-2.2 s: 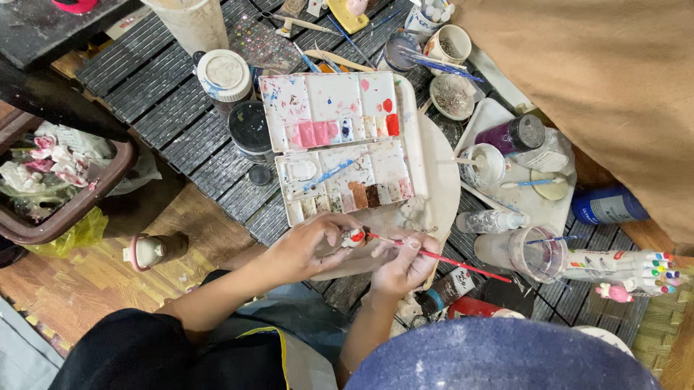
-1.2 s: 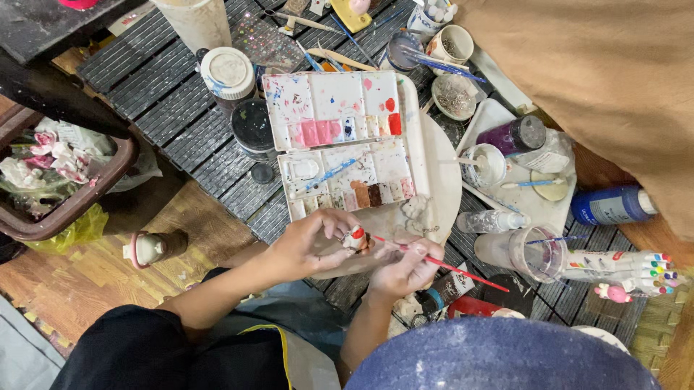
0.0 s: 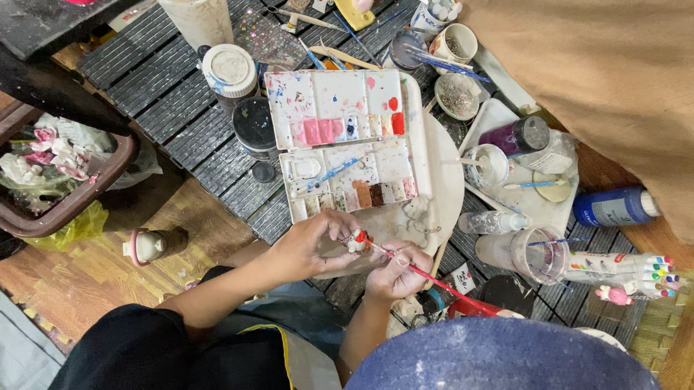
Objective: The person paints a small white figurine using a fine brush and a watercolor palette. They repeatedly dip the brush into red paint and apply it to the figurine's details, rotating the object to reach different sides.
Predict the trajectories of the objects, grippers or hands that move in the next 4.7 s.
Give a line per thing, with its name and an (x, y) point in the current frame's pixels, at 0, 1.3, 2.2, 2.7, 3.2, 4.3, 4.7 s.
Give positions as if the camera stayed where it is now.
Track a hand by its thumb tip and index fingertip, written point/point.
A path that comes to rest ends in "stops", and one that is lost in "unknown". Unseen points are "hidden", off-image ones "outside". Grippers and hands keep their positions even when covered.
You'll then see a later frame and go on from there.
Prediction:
small white figurine with red and brown details: (358, 241) (353, 238) (351, 237) (349, 237) (346, 236) (347, 236) (346, 229)
red-handled fine paintbrush: (429, 278) (428, 281) (427, 289) (511, 237) (447, 150) (418, 177) (494, 233)
left hand: (351, 259)/(334, 234) (347, 255)/(327, 236) (346, 254)/(325, 233) (342, 254)/(321, 234) (341, 255)/(321, 235) (339, 253)/(320, 235) (340, 245)/(317, 229)
right hand: (403, 259)/(403, 251) (412, 260)/(412, 252) (400, 264)/(402, 258) (472, 209)/(477, 207) (437, 136)/(435, 136) (413, 165)/(407, 157) (481, 215)/(476, 212)

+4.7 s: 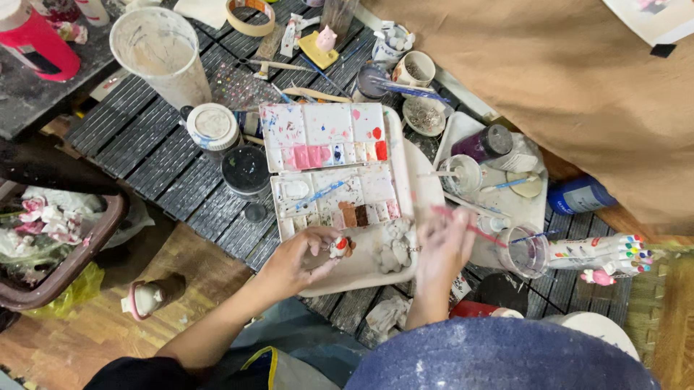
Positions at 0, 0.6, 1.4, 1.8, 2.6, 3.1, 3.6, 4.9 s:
red-handled fine paintbrush: (477, 232) (412, 283) (414, 278) (412, 279) (414, 279) (414, 278) (417, 277) (421, 270)
left hand: (337, 263)/(314, 251) (338, 264)/(317, 252) (338, 266)/(317, 253) (338, 267)/(318, 253) (336, 269)/(318, 255) (337, 268)/(319, 256) (342, 266)/(322, 261) (341, 271)/(335, 262)
right hand: (462, 216)/(458, 215) (389, 269)/(393, 268) (397, 266)/(399, 263) (393, 266)/(397, 263) (398, 266)/(399, 264) (398, 267)/(399, 264) (407, 268)/(404, 264) (404, 259)/(398, 257)

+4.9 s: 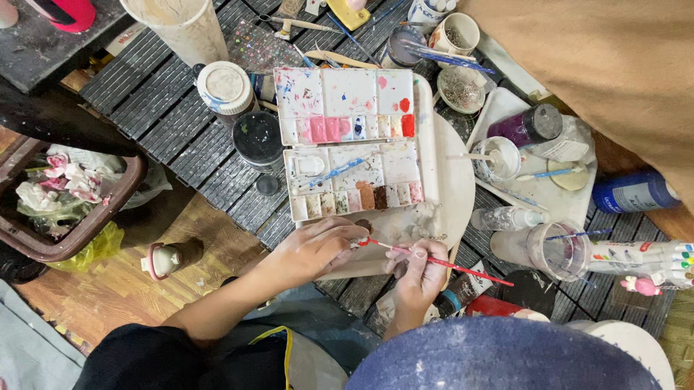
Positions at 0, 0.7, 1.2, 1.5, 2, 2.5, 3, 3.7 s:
red-handled fine paintbrush: (439, 262) (443, 256) (439, 257) (439, 256) (441, 258) (437, 260) (439, 261) (444, 297)
left hand: (352, 257)/(346, 247) (339, 259)/(346, 247) (342, 256)/(346, 248) (343, 255)/(344, 249) (343, 256)/(346, 248) (348, 256)/(348, 246) (348, 257)/(348, 247) (343, 250)/(317, 235)
right hand: (422, 248)/(415, 246) (428, 244)/(421, 241) (424, 245)/(417, 245) (426, 245)/(418, 245) (428, 246)/(424, 241) (426, 249)/(422, 241) (428, 248)/(423, 241) (440, 276)/(434, 263)

